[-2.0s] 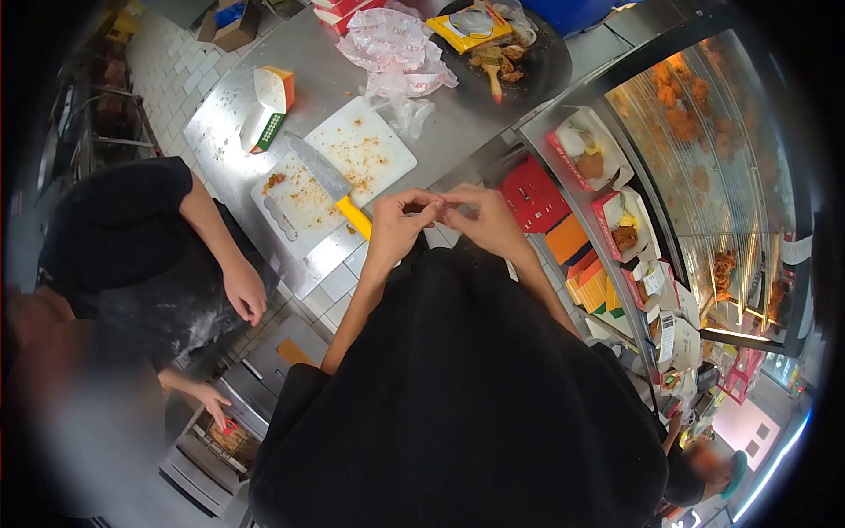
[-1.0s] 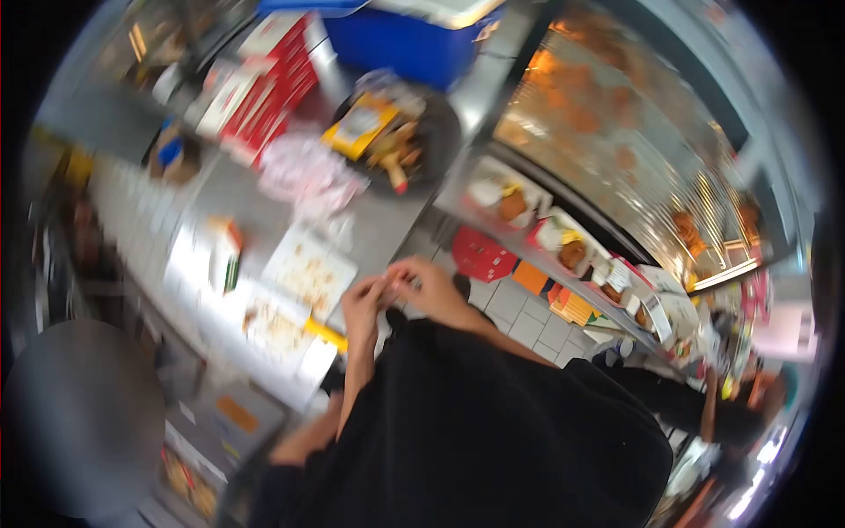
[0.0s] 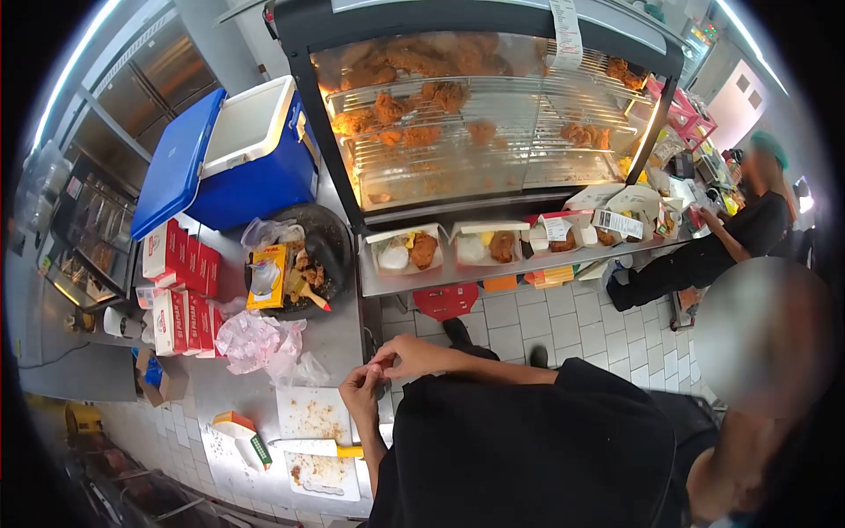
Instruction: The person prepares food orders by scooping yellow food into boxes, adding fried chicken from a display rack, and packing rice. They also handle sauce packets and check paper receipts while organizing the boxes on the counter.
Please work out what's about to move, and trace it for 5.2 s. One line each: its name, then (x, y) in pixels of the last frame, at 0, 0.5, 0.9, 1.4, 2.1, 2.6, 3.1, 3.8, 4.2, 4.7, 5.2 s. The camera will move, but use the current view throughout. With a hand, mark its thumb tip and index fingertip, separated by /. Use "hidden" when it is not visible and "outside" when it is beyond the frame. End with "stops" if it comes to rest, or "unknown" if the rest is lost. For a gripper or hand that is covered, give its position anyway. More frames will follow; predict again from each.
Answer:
small clear packet of orange sauce: (375, 368) (387, 395) (396, 383) (383, 389) (339, 394) (346, 398) hidden hidden (385, 399) (388, 402) (391, 405)
left hand: (375, 367)/(377, 368) (387, 392)/(390, 395) (401, 394)/(403, 397) (390, 398)/(388, 399) (341, 396)/(350, 403) (348, 398)/(347, 408) (377, 401)/(373, 405) (389, 407)/(381, 416) (395, 411)/(392, 412) (404, 410)/(400, 414) (389, 413)/(385, 420)
right hand: (384, 370)/(378, 365) (399, 396)/(383, 386) (406, 392)/(399, 384) (393, 400)/(389, 393) (348, 397)/(353, 403) (350, 397)/(357, 403) (369, 399)/(373, 407) (372, 406)/(382, 411) (385, 409)/(393, 411) (398, 414)/(406, 415) (399, 402)/(409, 398)

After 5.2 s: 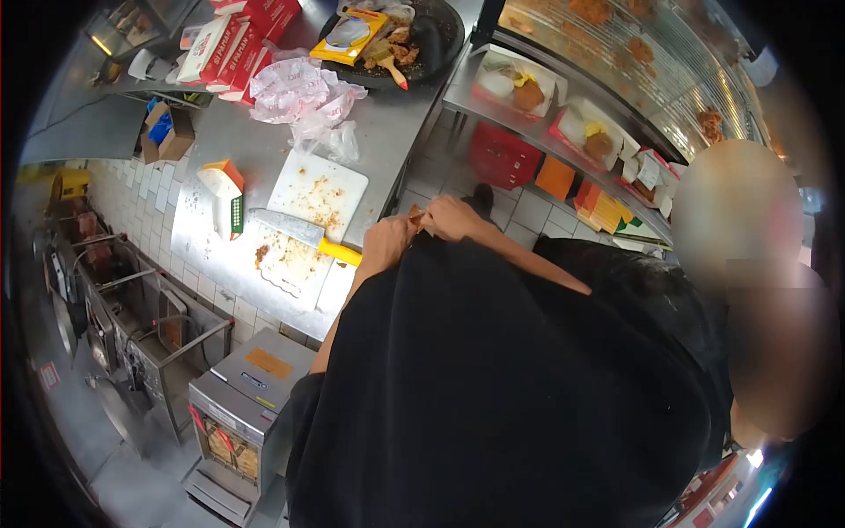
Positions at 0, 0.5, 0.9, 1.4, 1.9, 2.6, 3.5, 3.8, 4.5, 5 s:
small clear packet of orange sauce: (416, 216) (425, 220) (464, 319) (403, 271) (427, 216) (507, 143) (541, 148) (539, 133) (578, 155) (576, 145)
left hand: (411, 223)/(400, 230) (395, 262)/(378, 264) (393, 445)/(377, 416) (411, 315)/(401, 259) (412, 203)/(410, 195) (497, 145)/(498, 137) (526, 143)/(531, 133) (532, 135)/(534, 125) (502, 131)/(502, 123) (519, 73)/(512, 62)
right hand: (426, 217)/(436, 221) (472, 216)/(472, 200) (508, 382)/(493, 384) (445, 281)/(435, 268) (437, 199)/(444, 188) (518, 148)/(523, 137) (556, 146)/(557, 140) (557, 145)/(559, 135) (593, 152)/(590, 151) (575, 137)/(579, 129)

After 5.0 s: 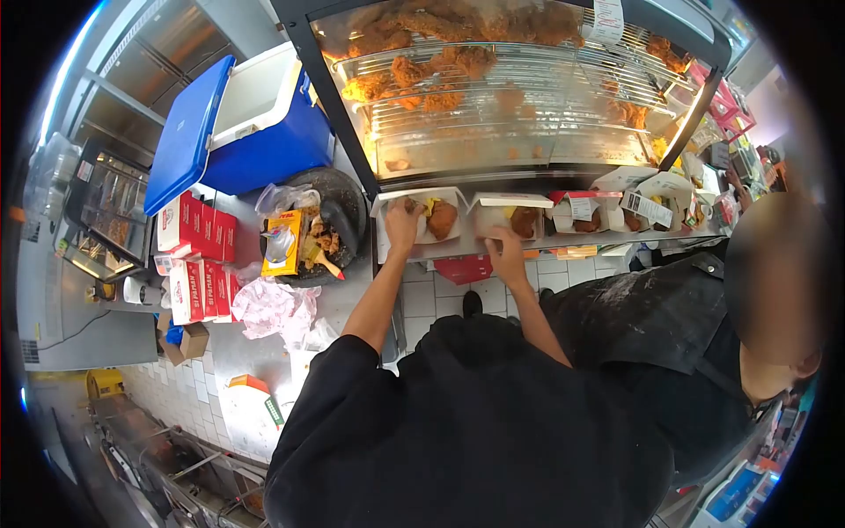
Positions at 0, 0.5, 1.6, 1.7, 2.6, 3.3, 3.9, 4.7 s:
small clear packet of orange sauce: (495, 246) (425, 248) (417, 297) (417, 299) (398, 291) (405, 305) (394, 321) (364, 365)
left hand: (420, 207)/(409, 200) (418, 239)/(413, 241) (412, 291)/(415, 295) (412, 291)/(414, 298) (401, 296)/(398, 302) (405, 313)/(405, 321) (418, 330)/(413, 335) (378, 389)/(327, 343)
right hand: (490, 240)/(491, 229) (432, 237)/(432, 227) (418, 297)/(422, 304) (417, 298)/(423, 308) (406, 296)/(412, 301) (410, 317)/(416, 320) (419, 325)/(426, 334) (401, 402)/(413, 391)

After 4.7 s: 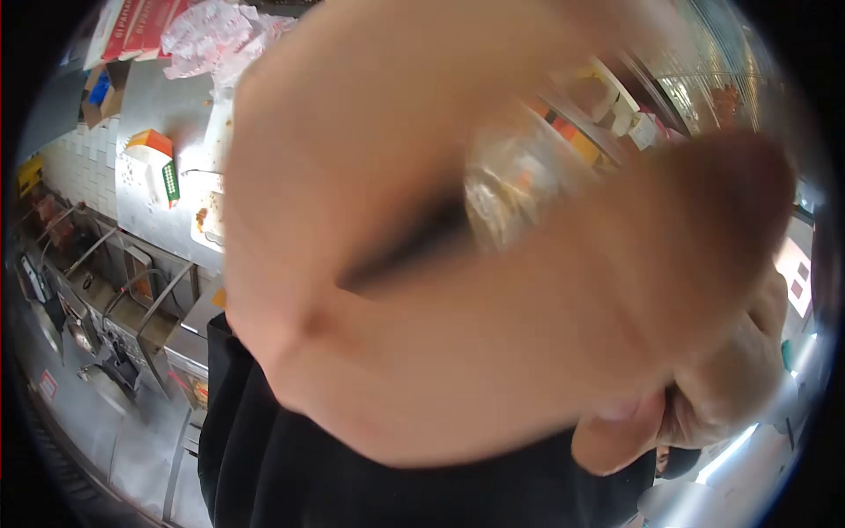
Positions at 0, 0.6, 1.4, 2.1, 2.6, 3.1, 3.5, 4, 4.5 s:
small clear packet of orange sauce: (515, 178) (446, 268) (507, 121) (528, 74) (500, 94) (506, 67) (524, 20) hidden hidden
left hand: (565, 320)/outside (515, 384)/(584, 384) (454, 115)/(453, 99) (496, 72)/(498, 60) (489, 102)/(490, 99) (405, 113)/(413, 95) (392, 108)/(409, 91) (443, 5)/outside (455, 8)/(452, 7)
right hand: (580, 368)/(598, 334) (497, 430)/(540, 388) (521, 149)/(532, 110) (562, 106)/(560, 94) (525, 118)/(526, 108) (523, 71)/(520, 69) (541, 62)/(534, 33) (537, 113)/(569, 114) (591, 115)/(599, 115)

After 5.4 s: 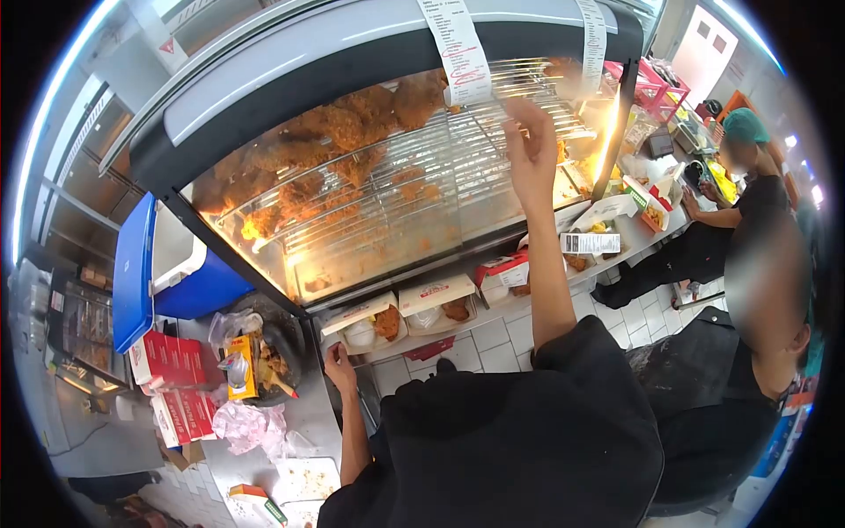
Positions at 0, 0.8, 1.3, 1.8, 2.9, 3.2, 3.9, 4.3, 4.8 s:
long white paper receipt: (458, 48) (458, 48) (419, 254) (403, 337) (405, 316) (423, 313) stops
left hand: (341, 345)/(339, 344) (341, 345)/(340, 344) (342, 345)/(341, 345) (374, 362)/(383, 356) (367, 350)/(345, 343) (341, 349)/(329, 343) (356, 338)/(355, 331) (365, 334)/(364, 328) (343, 342)/(346, 343)
right hand: (511, 125)/(519, 105) (504, 57)/(513, 33) (427, 98)/(434, 69) (418, 327)/(411, 325) (426, 342)/(423, 327) (437, 344)/(438, 332) (469, 332)/(479, 317) (467, 325)/(478, 311) (540, 307)/(543, 294)

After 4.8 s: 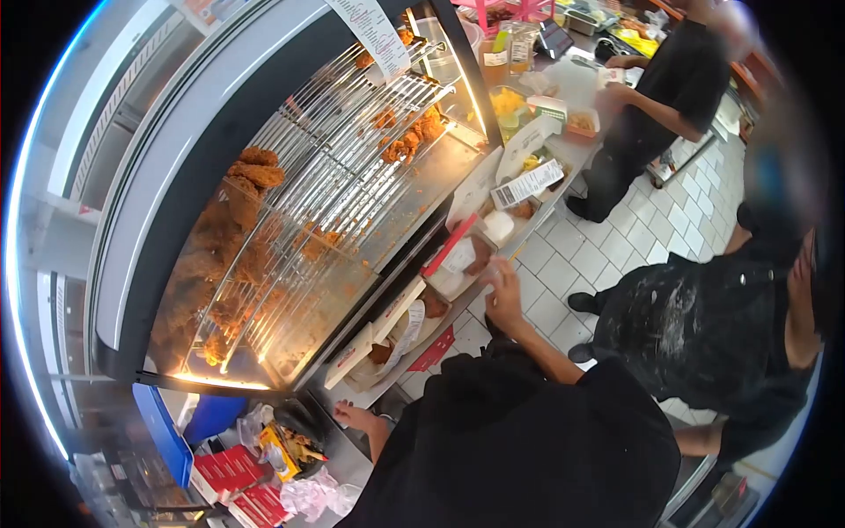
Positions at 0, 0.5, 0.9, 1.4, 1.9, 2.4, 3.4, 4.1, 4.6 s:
long white paper receipt: (372, 34) (372, 34) (361, 16) (359, 50) (277, 129) (221, 232) (180, 233) stops
clear plastic bag: hidden hidden hidden hidden hidden hidden (491, 119) outside outside
left hand: (336, 400)/(340, 398) (426, 232)/(428, 225) (406, 72)/(400, 62) (417, 140)/(413, 122) (360, 220)/(350, 197) (299, 298)/(290, 289) (353, 297)/(356, 298) (344, 293)/(337, 290) (365, 338)/(360, 336)
right hand: (489, 290)/(484, 279) (499, 62)/(497, 52) outside outside (194, 87)/(203, 78) (131, 201)/(134, 167) (461, 87)/(463, 89) outside outside

